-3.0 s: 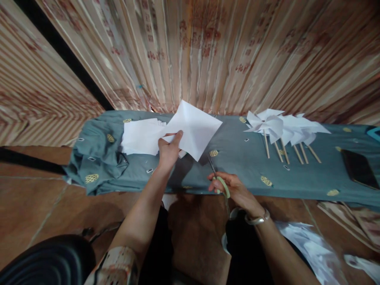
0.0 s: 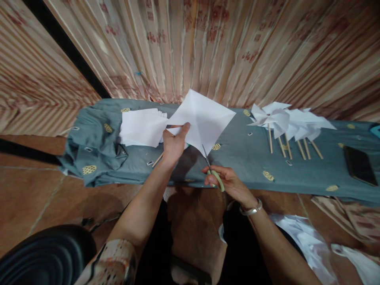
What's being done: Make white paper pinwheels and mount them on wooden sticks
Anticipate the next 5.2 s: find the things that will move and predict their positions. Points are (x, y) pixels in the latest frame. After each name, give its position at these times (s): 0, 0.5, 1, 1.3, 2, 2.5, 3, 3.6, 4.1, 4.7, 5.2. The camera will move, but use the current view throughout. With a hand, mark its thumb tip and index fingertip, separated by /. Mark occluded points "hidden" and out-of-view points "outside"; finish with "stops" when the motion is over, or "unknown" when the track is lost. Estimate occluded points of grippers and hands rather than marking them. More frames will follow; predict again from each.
square white paper sheet: (199, 121) (197, 122) (197, 122) (196, 121) (202, 120) (203, 120) (203, 123) (203, 123) (206, 125) stops
right hand: (205, 177)/(203, 176) (205, 178)/(201, 175) (204, 179)/(202, 174) (204, 179)/(201, 174) (206, 175)/(203, 170) (207, 175)/(204, 170) (207, 176)/(204, 170) (207, 176)/(204, 170) (208, 175)/(205, 169) stops

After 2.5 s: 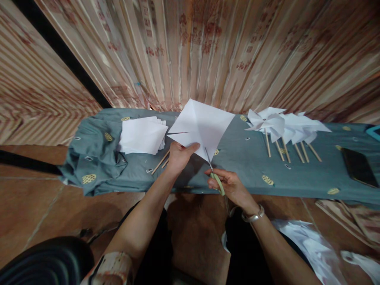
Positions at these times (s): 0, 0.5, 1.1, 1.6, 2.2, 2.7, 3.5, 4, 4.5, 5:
square white paper sheet: (200, 127) (201, 130) (200, 130) (204, 131) (203, 132) (205, 134) (208, 139) stops
left hand: (200, 145)/(196, 144) (200, 144)/(197, 141) (200, 145)/(198, 141) (203, 148)/(199, 143) (203, 149)/(199, 143) (204, 151)/(200, 144) (208, 155)/(204, 148) (209, 157)/(204, 152) stops
right hand: (206, 182)/(203, 176) (206, 182)/(203, 176) (205, 182)/(203, 176) (207, 181)/(204, 175) (207, 181)/(205, 176) (208, 180)/(206, 175) (208, 180)/(206, 176) (208, 179)/(211, 178) stops

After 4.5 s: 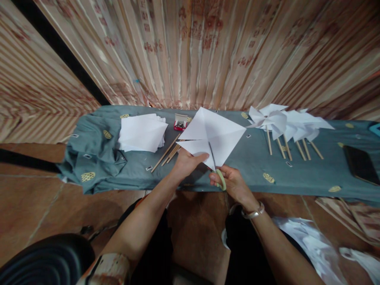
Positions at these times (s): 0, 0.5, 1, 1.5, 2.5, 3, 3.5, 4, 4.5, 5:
square white paper sheet: (210, 137) (208, 139) (197, 133) (212, 148) (209, 142) (192, 126) (198, 130) stops
green-handled scissors: (217, 169) (216, 168) (218, 176) (255, 155) (234, 155) (217, 175) stops
left hand: (209, 155)/(204, 149) (209, 155)/(205, 150) (198, 148)/(193, 142) (203, 163)/(202, 156) (212, 153)/(206, 142) (196, 141)/(186, 126) (201, 144)/(192, 129) stops
right hand: (208, 176)/(210, 175) (208, 174)/(211, 177) (214, 185)/(210, 179) (253, 153)/(241, 154) (222, 158)/(222, 157) (215, 181)/(206, 180) (215, 178)/(207, 179) (214, 178)/(207, 179) (213, 179)/(207, 180) (211, 180)/(208, 180)

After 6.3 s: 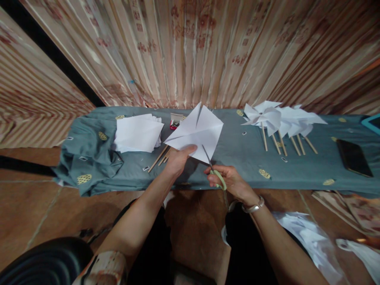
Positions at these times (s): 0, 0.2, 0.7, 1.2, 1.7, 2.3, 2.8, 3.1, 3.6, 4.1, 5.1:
square white paper sheet: (198, 134) (200, 136) (201, 137) (203, 140) (202, 142) (203, 142) (203, 142) (202, 144) (202, 143) (194, 144) (206, 154)
green-handled scissors: (213, 169) (213, 170) (214, 169) (214, 169) (213, 168) (214, 168) (213, 167) (213, 168) (213, 168) (215, 176) (242, 150)
left hand: (199, 146)/(191, 132) (201, 148)/(194, 135) (201, 150)/(196, 137) (203, 152)/(198, 140) (202, 152)/(196, 139) (203, 153)/(198, 142) (203, 153)/(198, 142) (203, 153)/(199, 144) (202, 152)/(198, 145) (186, 138)/(187, 136) (199, 149)/(198, 147)
right hand: (206, 176)/(205, 177) (206, 177)/(205, 177) (206, 177)/(207, 177) (206, 177)/(208, 178) (204, 176)/(210, 177) (205, 175)/(211, 179) (204, 175)/(208, 178) (205, 175)/(209, 178) (204, 174)/(210, 181) (211, 183)/(206, 184) (226, 159)/(231, 150)

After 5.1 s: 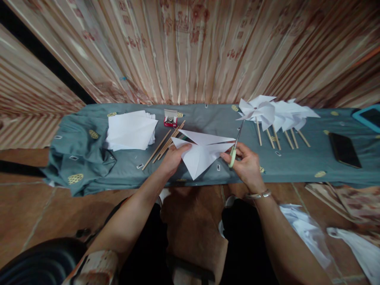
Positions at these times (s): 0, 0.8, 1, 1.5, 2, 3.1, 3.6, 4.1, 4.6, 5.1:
square white paper sheet: (200, 150) (203, 145) (194, 138) (185, 126) (189, 128) stops
green-handled scissors: (235, 146) (234, 145) (229, 149) (208, 169) stops
left hand: (193, 145)/(192, 143) (206, 153)/(202, 145) (197, 147)/(189, 135) (186, 138)/(179, 127) (189, 141)/(181, 128) (189, 142)/(181, 129) (189, 143)/(180, 130) (188, 141)/(179, 129) (190, 143)/(181, 130) (190, 144)/(181, 130)
right hand: (220, 154)/(225, 145) (218, 149)/(224, 146) (218, 152)/(217, 151) (203, 174)/(200, 180) (201, 174)/(200, 179) (202, 174)/(201, 180) (201, 174)/(200, 180) (199, 177)/(200, 177) stops

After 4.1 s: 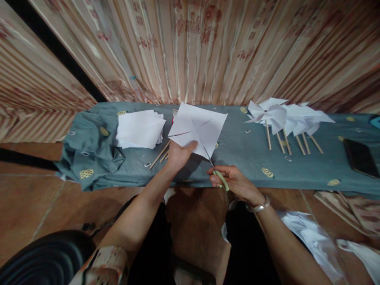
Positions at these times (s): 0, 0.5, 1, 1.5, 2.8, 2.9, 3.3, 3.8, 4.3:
square white paper sheet: (197, 129) (199, 130) (199, 130) (202, 134) (206, 139) (205, 139) (204, 139) (202, 141) (194, 134)
green-handled scissors: (215, 170) (215, 169) (215, 169) (215, 169) (219, 169) (219, 168) (218, 167) (218, 168) (234, 168)
left hand: (197, 142)/(188, 129) (198, 144)/(190, 130) (199, 145)/(190, 130) (202, 148)/(196, 135) (206, 152)/(201, 143) (206, 152)/(201, 143) (206, 151)/(201, 143) (204, 152)/(201, 147) (197, 144)/(192, 135)
right hand: (208, 179)/(207, 178) (208, 178)/(207, 177) (208, 179)/(208, 177) (207, 178)/(208, 176) (209, 176)/(208, 175) (209, 176)/(208, 175) (208, 175)/(208, 175) (207, 175)/(210, 174) (227, 175)/(225, 172)

